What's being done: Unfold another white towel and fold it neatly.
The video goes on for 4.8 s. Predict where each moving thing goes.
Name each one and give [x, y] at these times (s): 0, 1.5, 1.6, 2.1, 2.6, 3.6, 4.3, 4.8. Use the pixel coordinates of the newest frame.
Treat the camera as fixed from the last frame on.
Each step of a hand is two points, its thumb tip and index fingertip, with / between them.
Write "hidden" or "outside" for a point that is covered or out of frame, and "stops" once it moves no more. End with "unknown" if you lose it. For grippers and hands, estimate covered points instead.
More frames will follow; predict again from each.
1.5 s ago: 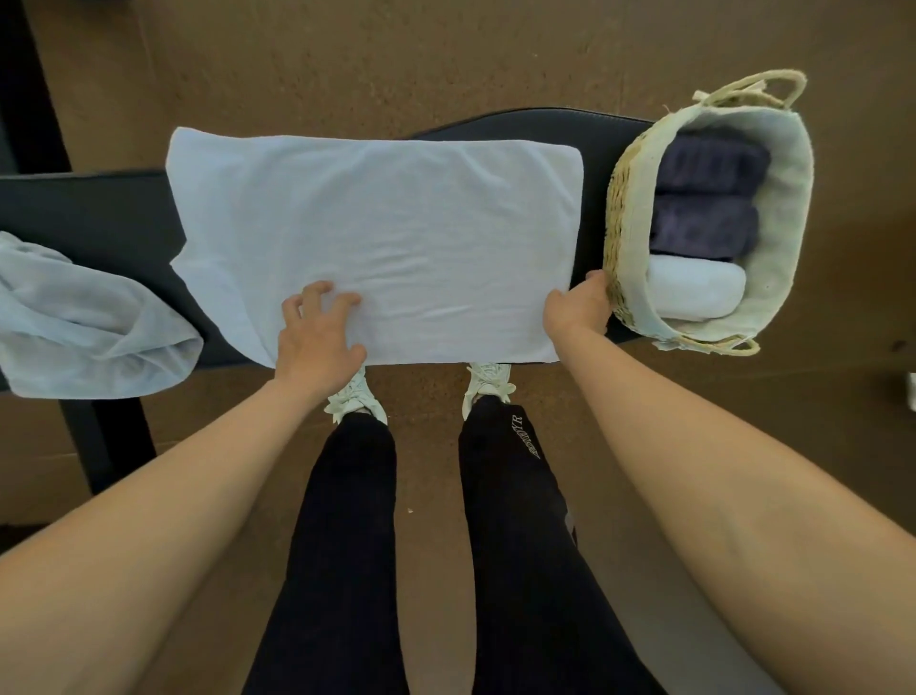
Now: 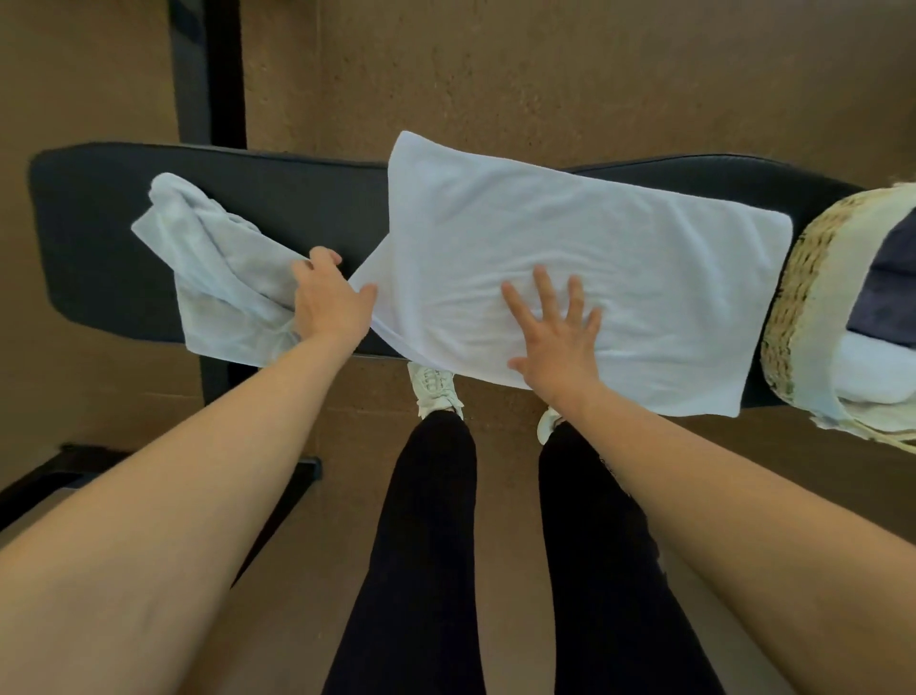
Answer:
white towel: [572, 272] [582, 283] [581, 283] [546, 273] [537, 271] [571, 274] [664, 280] [689, 302]
left hand: [370, 283]/[338, 265] [405, 229]/[407, 241] [408, 216]/[401, 221] [338, 155]/[339, 149] [346, 187]/[333, 191] [391, 199]/[397, 187] [668, 141]/[656, 173] [775, 209]/[764, 229]
right hand: [512, 362]/[513, 282] [425, 322]/[411, 283] [423, 329]/[403, 287] [320, 379]/[323, 352] [509, 329]/[594, 287] [376, 286]/[383, 297] [676, 358]/[665, 357] [741, 403]/[736, 419]

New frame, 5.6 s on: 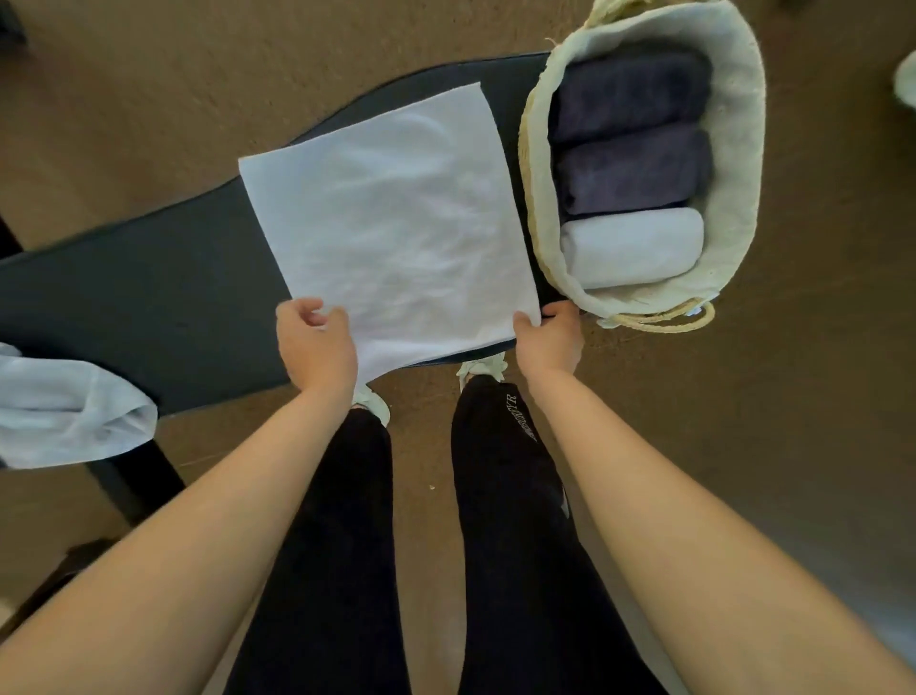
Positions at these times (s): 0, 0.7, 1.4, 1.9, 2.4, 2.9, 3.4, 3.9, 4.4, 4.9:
white towel: [398, 236] [388, 261] [369, 252] [370, 234] [373, 230] [315, 252] [361, 244] [381, 245] stops
left hand: [333, 311]/[319, 304] [334, 375]/[332, 381] [234, 283]/[247, 278] [253, 211]/[232, 199] [299, 259]/[280, 270] [227, 274]/[216, 289] [343, 259]/[321, 250] [439, 276]/[413, 242] [379, 298]/[347, 228] [385, 274]/[330, 214]
right hand: [521, 310]/[542, 309] [500, 348]/[513, 342] [500, 250]/[498, 236] [467, 198]/[506, 155] [397, 277]/[376, 202] [350, 313]/[317, 203] [426, 276]/[430, 211] [446, 258]/[440, 205] [422, 292]/[412, 199] [407, 292]/[410, 196]

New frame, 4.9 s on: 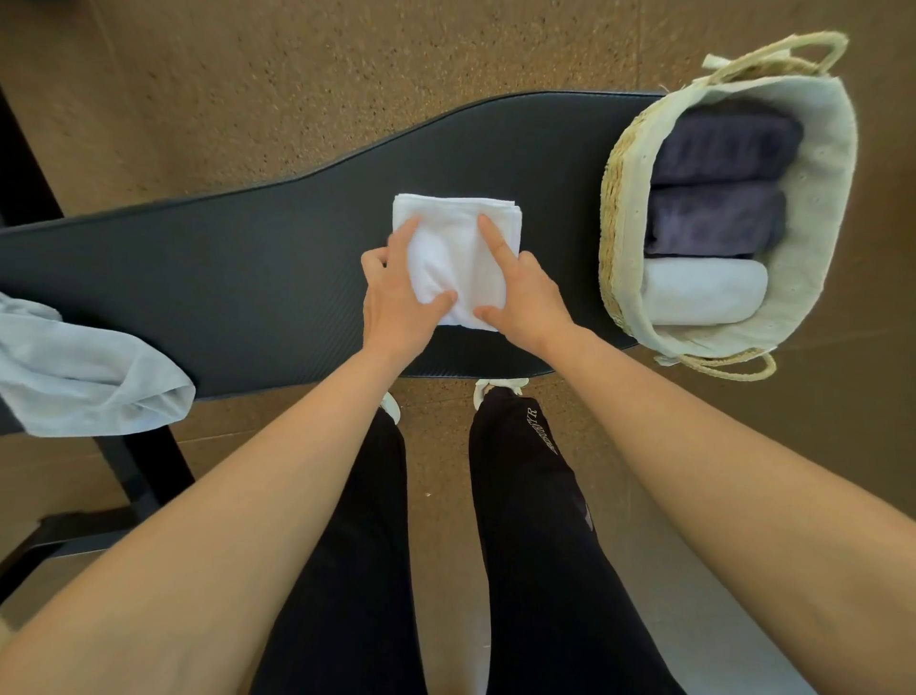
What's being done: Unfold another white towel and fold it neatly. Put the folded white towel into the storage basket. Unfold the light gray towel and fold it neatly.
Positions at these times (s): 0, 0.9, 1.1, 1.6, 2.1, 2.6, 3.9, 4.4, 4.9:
white towel: [458, 261] [459, 286] [457, 292] [452, 312] [686, 326] [698, 299] [702, 292] [723, 289] [723, 289]
left hand: [457, 286]/[412, 220] [426, 314]/[431, 289] [433, 316]/[429, 298] [440, 341]/[418, 295] [668, 336]/[654, 297] [695, 307]/[673, 262] [676, 328]/[710, 280] [465, 366]/[470, 349] [126, 416]/[115, 390]
right hand: [473, 305]/[493, 213] [509, 299]/[486, 270] [482, 335]/[480, 297] [475, 333]/[490, 288] [740, 344]/[772, 285] [754, 300]/[771, 283] [771, 319]/[763, 287] [557, 370]/[565, 356] [229, 383]/[234, 366]

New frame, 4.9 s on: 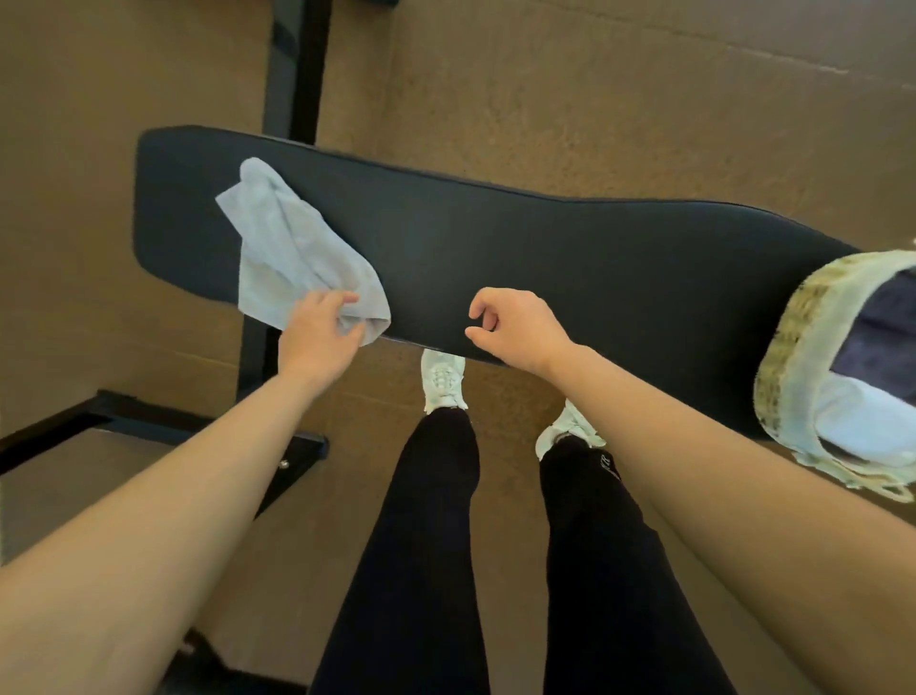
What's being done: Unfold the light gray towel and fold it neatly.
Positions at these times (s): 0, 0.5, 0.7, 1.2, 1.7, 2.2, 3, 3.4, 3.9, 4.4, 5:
light gray towel: [298, 255] [292, 252] [283, 247] [410, 261] [725, 65] [599, 281] [583, 281] [559, 279] [558, 279] [555, 276] [564, 280]
left hand: [359, 323]/[354, 299] [323, 303]/[317, 298] [329, 285]/[324, 288] [358, 185]/[357, 189] [587, 44]/[547, 43] [483, 329]/[479, 330] [441, 282]/[442, 265] [353, 311]/[362, 316] [391, 257]/[397, 237] [380, 295]/[352, 279] [395, 328]/[390, 325]
right hand: [470, 329]/[474, 317] [360, 327]/[365, 285] [345, 305]/[361, 286] [500, 237]/[489, 223] [872, 113]/[885, 127] [646, 397]/[644, 381] [568, 358]/[589, 301] [551, 368]/[578, 295] [550, 370]/[577, 297] [552, 378]/[579, 298] [379, 295]/[397, 297]

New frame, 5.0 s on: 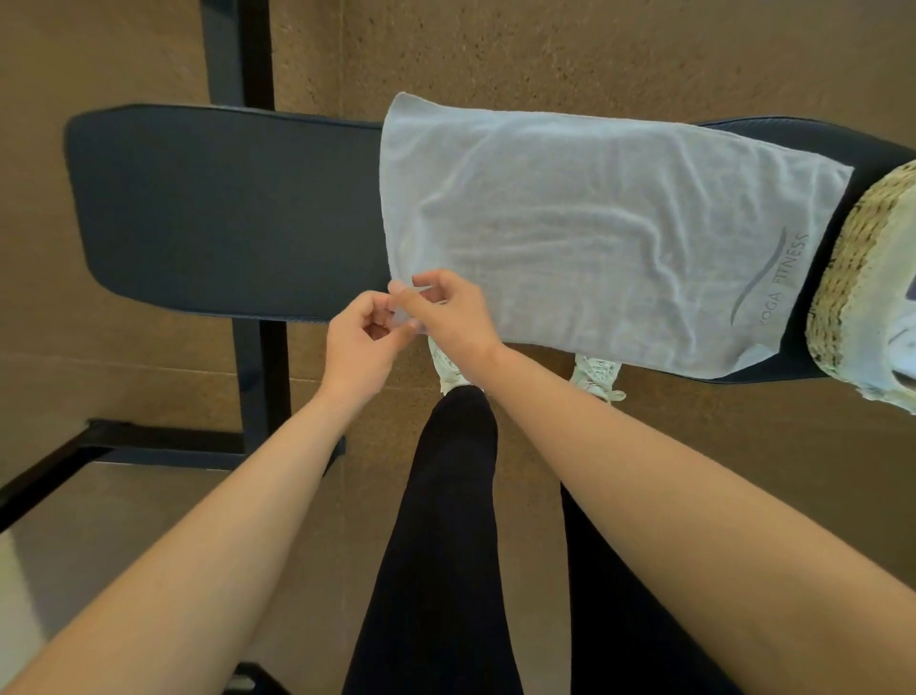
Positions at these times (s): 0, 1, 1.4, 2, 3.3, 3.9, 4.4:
light gray towel: [601, 236] [717, 248] [718, 260] [750, 266] [703, 247] [660, 289] [700, 277]
left hand: [414, 319]/[409, 317] [653, 146]/[658, 129] [778, 211]/[783, 193] [859, 256]/[873, 221] [595, 326]/[561, 339] [541, 364]/[531, 366] [566, 290]/[566, 280]
right hand: [391, 285]/[408, 283] [644, 335]/[634, 352] [740, 366]/[727, 383] [754, 379]/[770, 405] [754, 378]/[743, 387] [707, 421]/[701, 428] [783, 368]/[761, 373]

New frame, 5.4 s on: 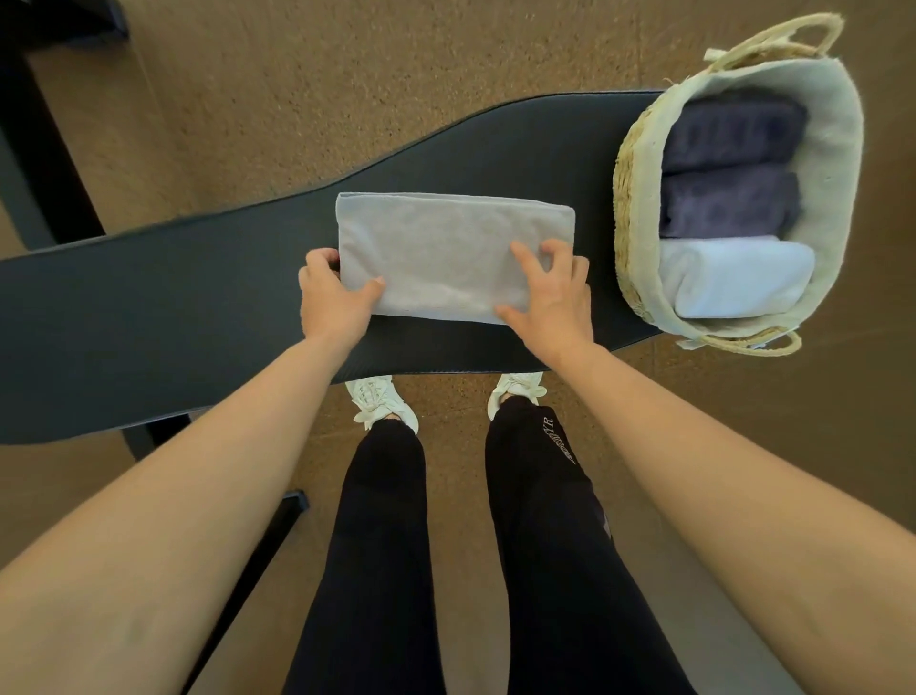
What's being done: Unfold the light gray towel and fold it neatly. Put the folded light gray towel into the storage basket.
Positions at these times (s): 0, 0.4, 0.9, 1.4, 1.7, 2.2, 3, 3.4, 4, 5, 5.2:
light gray towel: [452, 258] [441, 282] [443, 286] [477, 273] [491, 275] [495, 279] [489, 293] [512, 300] [516, 318] [813, 205] [767, 195]
left hand: [382, 277]/[343, 260] [377, 317]/[350, 297] [400, 319]/[366, 271] [505, 314]/[481, 260] [530, 318]/[514, 279] [493, 319]/[442, 285] [478, 333]/[455, 272] [476, 354]/[498, 308] [520, 345]/[483, 296] [795, 231]/[803, 160] [736, 227]/[758, 148]
right hand: [500, 309]/[519, 249] [479, 318]/[498, 260] [441, 330]/[440, 233] [494, 231]/[480, 239] [533, 268]/[533, 233] [545, 272]/[573, 213] [515, 293]/[503, 264] [516, 250]/[519, 258] [534, 295]/[536, 264] [846, 218]/[855, 186] [802, 202]/[814, 174]

